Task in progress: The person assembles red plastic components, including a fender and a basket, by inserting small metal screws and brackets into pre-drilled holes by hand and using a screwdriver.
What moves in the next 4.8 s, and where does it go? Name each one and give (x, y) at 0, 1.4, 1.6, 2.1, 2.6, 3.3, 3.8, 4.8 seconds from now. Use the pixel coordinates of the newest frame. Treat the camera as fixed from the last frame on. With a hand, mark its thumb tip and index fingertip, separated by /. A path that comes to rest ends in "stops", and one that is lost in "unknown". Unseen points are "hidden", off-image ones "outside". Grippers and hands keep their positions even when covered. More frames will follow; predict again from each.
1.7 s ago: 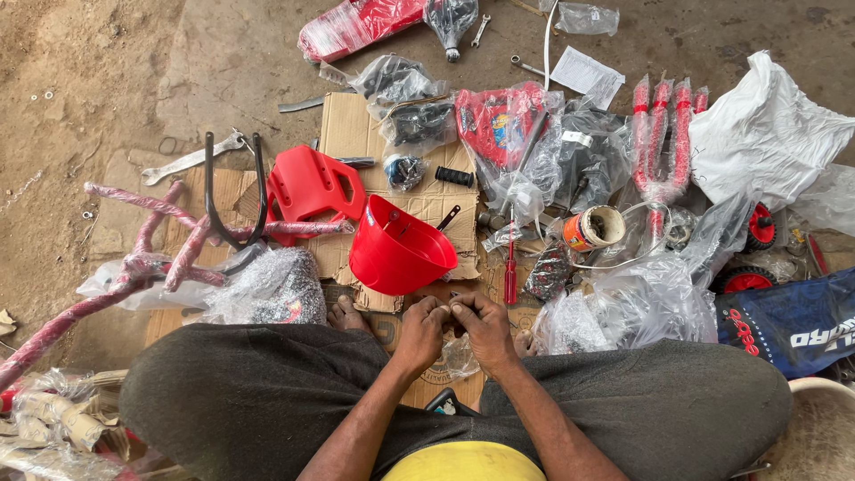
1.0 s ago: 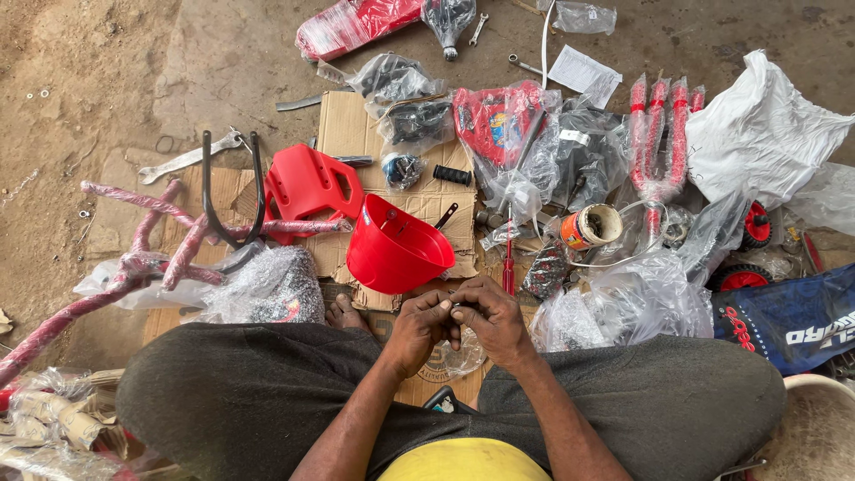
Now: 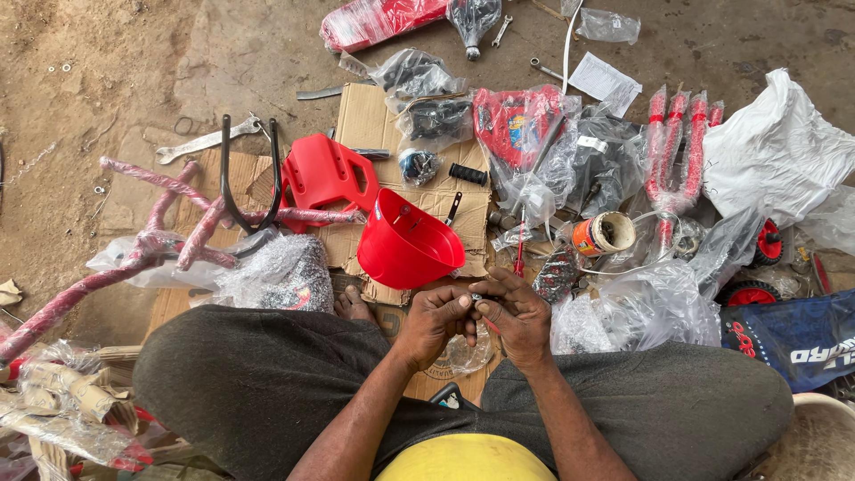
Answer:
red plastic basket: (406, 243) (406, 243) (406, 243) (405, 245) (349, 233) (349, 233) (349, 233) (365, 245)
small metal screw: (476, 298) (449, 234) (448, 207) (389, 168) (401, 172) (445, 221) (436, 224) hidden
left hand: (465, 296)/(475, 303) (440, 228)/(457, 239) (439, 199)/(450, 214) (375, 157)/(388, 158) (395, 172)/(396, 170) (442, 216)/(448, 210) (440, 219)/(441, 214) (383, 216)/(391, 211)
right hand: (485, 305)/(491, 274) (460, 237)/(454, 227) (457, 219)/(456, 205) (414, 288)/(419, 280) (456, 237)/(462, 227) (460, 204)/(455, 205) (454, 211)/(447, 212) (424, 252)/(419, 261)

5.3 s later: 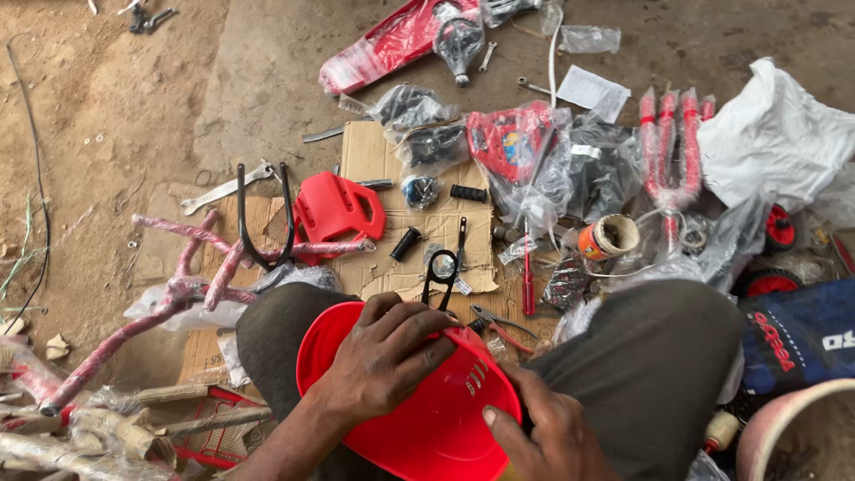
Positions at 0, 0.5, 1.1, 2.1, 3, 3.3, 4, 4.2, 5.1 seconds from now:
red plastic basket: (412, 394) (488, 413) (512, 416) (509, 415) (509, 413) (508, 415) (520, 419) (509, 414) (465, 245)
black metal bracket with ring: (440, 279) (524, 326) (544, 350) (547, 335) (540, 340) (540, 346) (549, 361) (546, 383) (453, 246)
left hand: (425, 365)/(445, 343) (526, 407)/(535, 395) (535, 412)/(539, 408) (532, 392)/(545, 380) (522, 391)/(548, 386) (521, 394)/(544, 389) (529, 409)/(534, 402) (500, 430)/(505, 403) (451, 251)/(468, 254)
right hand: (494, 413)/(499, 364) (553, 465)/(572, 416) (567, 357)/(548, 341) (548, 314)/(537, 345) (541, 318)/(527, 355) (545, 327)/(530, 360) (553, 407)/(559, 407) (552, 431)/(565, 430) (572, 256)/(564, 254)

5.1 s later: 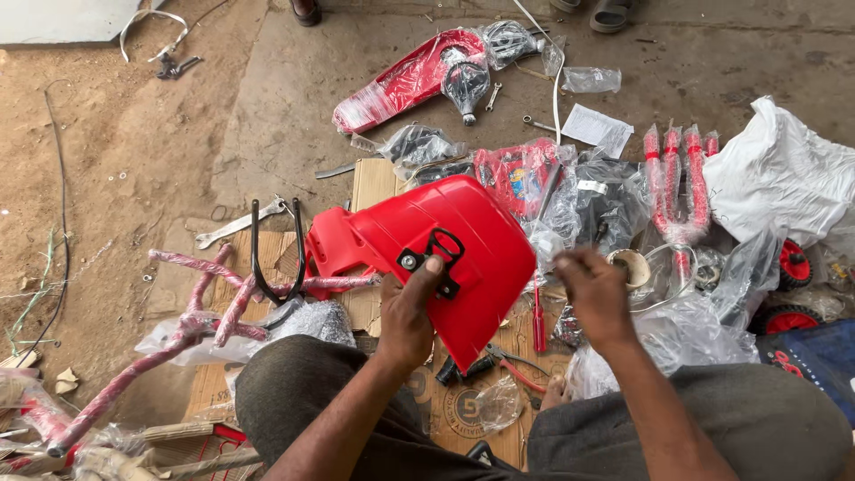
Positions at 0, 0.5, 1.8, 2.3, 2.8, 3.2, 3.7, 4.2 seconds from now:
red plastic basket: (448, 261) (426, 247) (412, 268) (425, 241) (423, 261) (424, 267) (419, 263) (420, 257)
black metal bracket with ring: (436, 261) (411, 251) (447, 252) (447, 253) (426, 240) (439, 243) (433, 252) (440, 255)
small metal screw: hidden hidden (458, 278) (451, 271) (444, 265) (453, 270) (446, 276) hidden
left hand: (433, 266)/(453, 269) (414, 251)/(427, 255) (444, 262)/(460, 282) (434, 259)/(462, 274) (418, 254)/(443, 273) (426, 256)/(457, 285) (433, 263)/(450, 280) (437, 270)/(450, 287)
right hand: (564, 270)/(556, 268) (528, 277)/(518, 267) (469, 263)/(465, 258) (460, 277)/(456, 270) (547, 245)/(539, 233) (488, 265)/(480, 252) (458, 275)/(455, 269) (454, 283)/(449, 276)

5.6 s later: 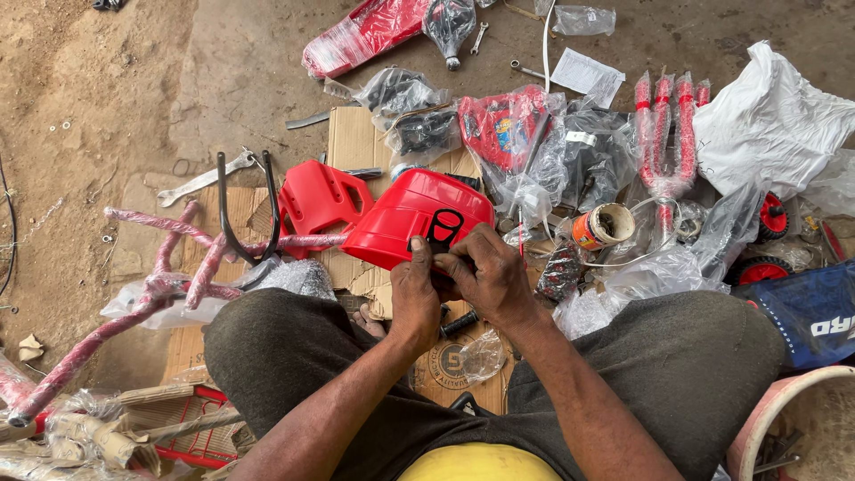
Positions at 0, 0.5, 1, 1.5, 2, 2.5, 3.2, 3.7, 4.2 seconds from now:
red plastic basket: (418, 224) (419, 227) (416, 226) (412, 238) (409, 241) (410, 241) (419, 255) (391, 260) (393, 266)
black metal bracket with ring: (441, 231) (446, 236) (442, 233) (446, 232) (444, 235) (453, 239) (448, 237) (432, 241) (408, 246)
left hand: (415, 242)/(448, 270) (411, 240)/(442, 269) (403, 241)/(443, 265) (409, 239)/(431, 280) (409, 225)/(424, 264) (417, 227)/(429, 270) (414, 231)/(433, 272) (403, 248)/(420, 281) (373, 245)/(405, 264)
right hand: (440, 258)/(456, 254) (438, 265)/(450, 262) (440, 264)/(453, 255) (436, 259)/(450, 258) (439, 265)/(437, 255) (448, 264)/(451, 260) (426, 266)/(441, 259) (422, 273)/(422, 263) (422, 271)/(418, 258)

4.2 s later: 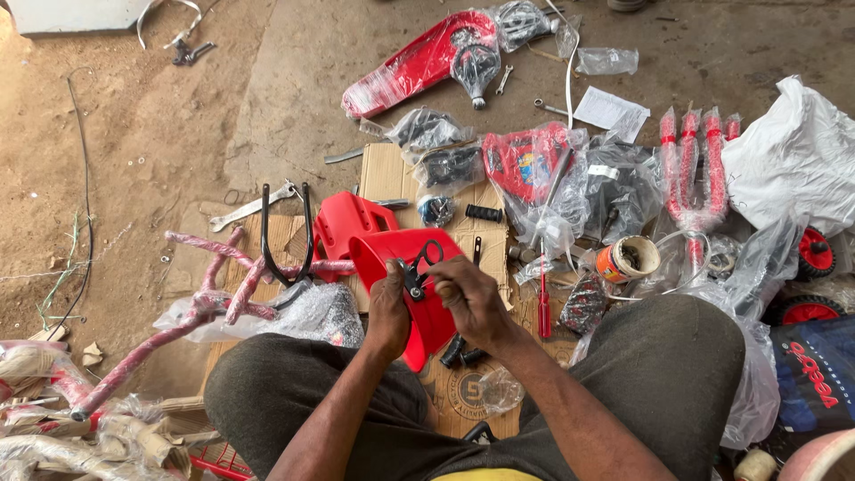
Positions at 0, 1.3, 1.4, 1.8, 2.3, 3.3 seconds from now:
red plastic basket: (407, 283) (343, 295) (346, 294) (365, 299) (417, 280) (417, 274)
black metal bracket with ring: (422, 265) (347, 248) (353, 260) (398, 263) hidden hidden
small metal screw: (415, 291) hidden hidden hidden (431, 263) (437, 257)
flat black metal strip: (477, 251) (477, 251) (477, 251) (464, 275) hidden hidden
left hand: (388, 262)/(419, 282) (338, 259)/(345, 287) (348, 272)/(356, 290) (378, 289)/(373, 300) (406, 283)/(402, 287) (456, 286)/(451, 277)
right hand: (433, 289)/(430, 276) (469, 309)/(460, 297) (472, 302)/(476, 286) (466, 292)/(460, 283) (470, 317)/(472, 290) (470, 307)/(470, 305)

